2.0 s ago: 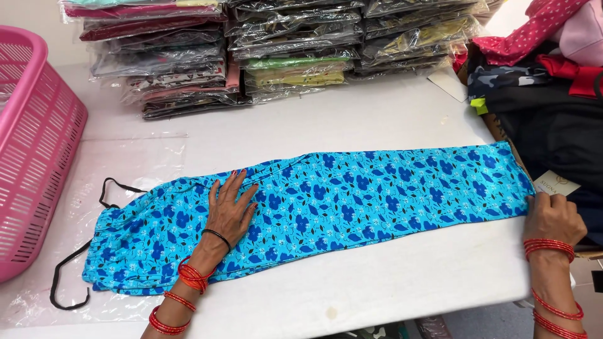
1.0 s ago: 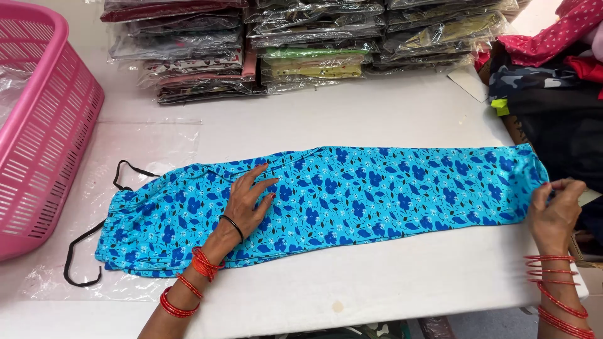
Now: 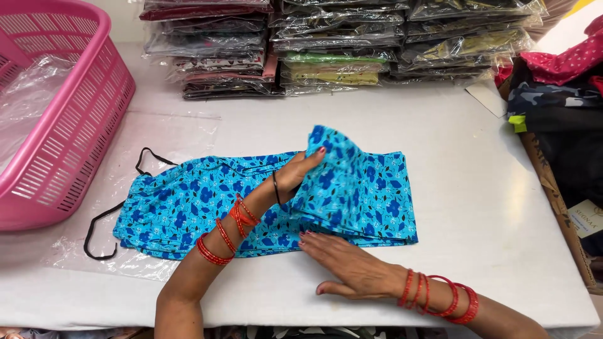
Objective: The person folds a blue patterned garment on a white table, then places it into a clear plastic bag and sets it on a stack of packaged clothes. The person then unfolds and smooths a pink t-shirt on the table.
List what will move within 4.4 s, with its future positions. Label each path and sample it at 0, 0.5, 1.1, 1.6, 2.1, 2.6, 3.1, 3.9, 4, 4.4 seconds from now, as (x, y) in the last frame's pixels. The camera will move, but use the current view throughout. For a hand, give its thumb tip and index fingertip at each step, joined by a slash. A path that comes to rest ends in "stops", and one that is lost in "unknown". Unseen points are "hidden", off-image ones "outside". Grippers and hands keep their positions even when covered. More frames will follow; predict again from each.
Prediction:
blue floral drawstring pants: (273, 202) (308, 206) (400, 208) (332, 201) (327, 204) (328, 204) (329, 204) (323, 200) stops
left hand: (324, 152)/(326, 158) (463, 101)/(474, 111) (550, 122)/(557, 124) (253, 149)/(268, 152) (265, 184)/(252, 149) (250, 190)/(247, 159) (259, 202)/(243, 166) (316, 190)/(316, 163) (294, 181)/(292, 156) (293, 185)/(282, 156)
right hand: (320, 277)/(306, 241) (357, 209)/(373, 174) (459, 206)/(472, 179) (394, 241)/(396, 225) (393, 243)/(392, 229) (386, 254)/(391, 247) (387, 264)/(385, 243) (357, 185)/(358, 155) (377, 174)/(384, 144) (394, 185)/(410, 155)

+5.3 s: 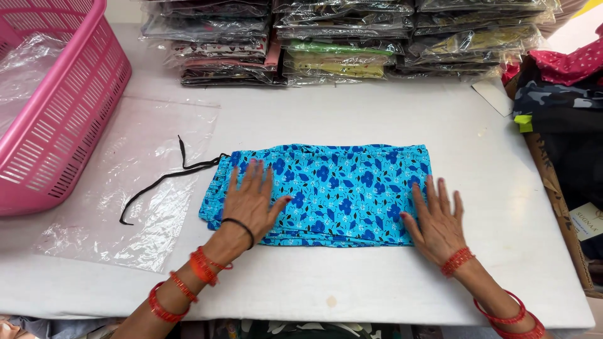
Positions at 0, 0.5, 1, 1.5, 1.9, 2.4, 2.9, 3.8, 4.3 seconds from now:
blue floral drawstring pants: (318, 196) (319, 202) (317, 202) (312, 202) (374, 204) (352, 201) (324, 193) (315, 200) (319, 206)
left hand: (289, 200)/(267, 174) (301, 168)/(294, 141) (336, 169)/(323, 145) (324, 165)/(319, 146) (361, 166)/(356, 145) (362, 208)/(378, 202) (331, 241)/(353, 239) (316, 212)/(317, 179) (311, 196)/(297, 166)
right hand: (401, 219)/(412, 187) (392, 189)/(402, 159) (413, 195)/(436, 174) (409, 193)/(409, 185) (467, 178)/(458, 166) (407, 152)/(406, 136) (285, 177)/(294, 158) (334, 249)/(325, 214) (351, 245)/(337, 218)

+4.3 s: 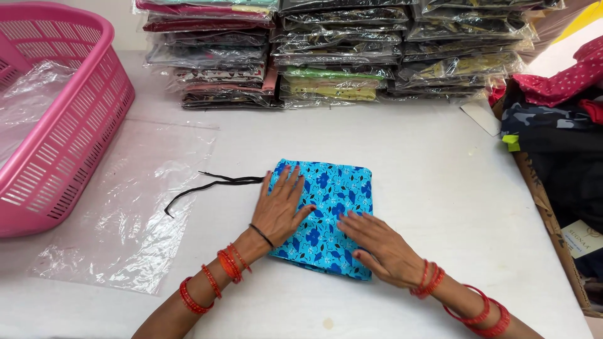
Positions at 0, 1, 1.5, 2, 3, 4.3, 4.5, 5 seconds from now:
blue floral drawstring pants: (318, 218) (316, 219) (280, 99) (306, 175) (296, 173) (300, 185) (299, 181) (304, 177)
left hand: (311, 209)/(297, 179) (285, 217)/(268, 203) (274, 137)/(271, 119) (314, 212)/(321, 210) (272, 139)/(265, 116) (283, 211)/(263, 187) (290, 214)/(271, 183) (295, 212)/(276, 180)
right hand: (351, 256)/(337, 230) (386, 161)/(380, 153) (388, 160)/(380, 153) (390, 159)/(382, 154) (315, 206)/(314, 175) (337, 176)/(354, 160) (335, 175)/(352, 166) (343, 177)/(342, 152)

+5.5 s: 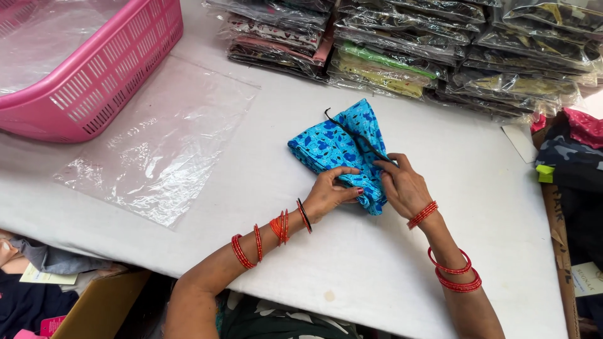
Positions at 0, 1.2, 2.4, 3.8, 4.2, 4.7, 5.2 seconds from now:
blue floral drawstring pants: (346, 153) (418, 178) (428, 181) (426, 182) (424, 184) (426, 186) (426, 189)
clear plastic bag: (165, 141) (239, 133) (262, 131) (151, 163) (291, 132) (258, 146) (264, 156)
left hand: (359, 190)/(360, 172) (253, 177)/(258, 166) (313, 169)/(309, 169) (145, 209)/(134, 212) (335, 171)/(340, 167) (334, 190)/(325, 190) (340, 177)/(320, 170)
right hand: (388, 175)/(380, 164) (455, 209)/(458, 193) (458, 216)/(462, 200) (456, 218)/(461, 201) (455, 219)/(460, 202) (457, 224)/(461, 206) (457, 225)/(462, 208)

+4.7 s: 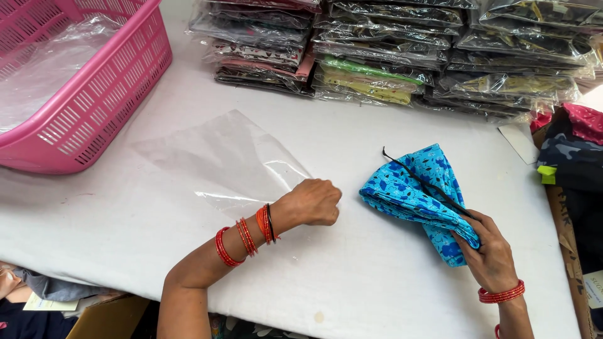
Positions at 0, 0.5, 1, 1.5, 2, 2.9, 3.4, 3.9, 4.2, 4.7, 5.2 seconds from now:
blue floral drawstring pants: (420, 198) (420, 200) (413, 196) (405, 197) (365, 204) (339, 218) (286, 189) (268, 171) (272, 172) (286, 174) (276, 171)
clear plastic bag: (240, 169) (243, 180) (246, 182) (249, 184) (245, 175) (263, 186) (281, 193) (286, 194) (286, 192) (297, 185) (293, 189)
left hand: (323, 207)/(315, 208) (325, 195)/(308, 188) (334, 194)/(323, 165) (316, 201)/(323, 190) (304, 186)/(310, 174) (316, 212)/(331, 193) (340, 235)/(362, 205) (345, 241)/(368, 210) (339, 247)/(362, 214) (352, 243)/(375, 217) (362, 252)/(370, 243)
right hand: (454, 236)/(457, 217) (454, 237)/(458, 218) (448, 234)/(452, 215) (448, 233)/(448, 212) (410, 233)/(403, 213) (377, 244)/(367, 224) (334, 220)/(332, 198) (297, 207)/(301, 172) (319, 197)/(318, 174) (334, 204)/(327, 173) (282, 236)/(270, 204)

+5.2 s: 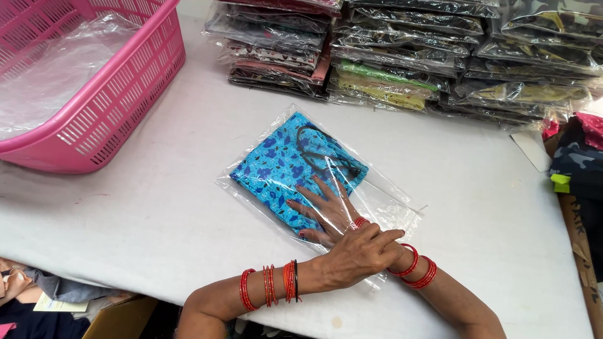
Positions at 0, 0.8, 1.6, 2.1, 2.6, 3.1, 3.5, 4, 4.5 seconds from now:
blue floral drawstring pants: (299, 172) (292, 175) (309, 168) (308, 166) (307, 167) (320, 172) (320, 168) (320, 176) (319, 181)
clear plastic bag: (316, 191) (316, 196) (319, 208) (307, 208) (306, 208) (321, 198) (320, 187) (320, 214) (318, 220)
left hand: (384, 256)/(392, 247) (370, 250)/(378, 225) (273, 249)/(278, 248) (224, 230)/(247, 205) (257, 222)/(253, 183) (257, 220)/(266, 197) (259, 204)/(264, 197) (249, 234)/(263, 221) (259, 254)/(263, 236)
right hand: (303, 237)/(292, 205) (346, 229)/(334, 200) (384, 213)/(384, 198) (378, 215)/(372, 195) (365, 221)/(360, 199) (388, 209)/(385, 195) (391, 202)/(385, 193) (387, 226)/(372, 215) (381, 252)/(370, 233)

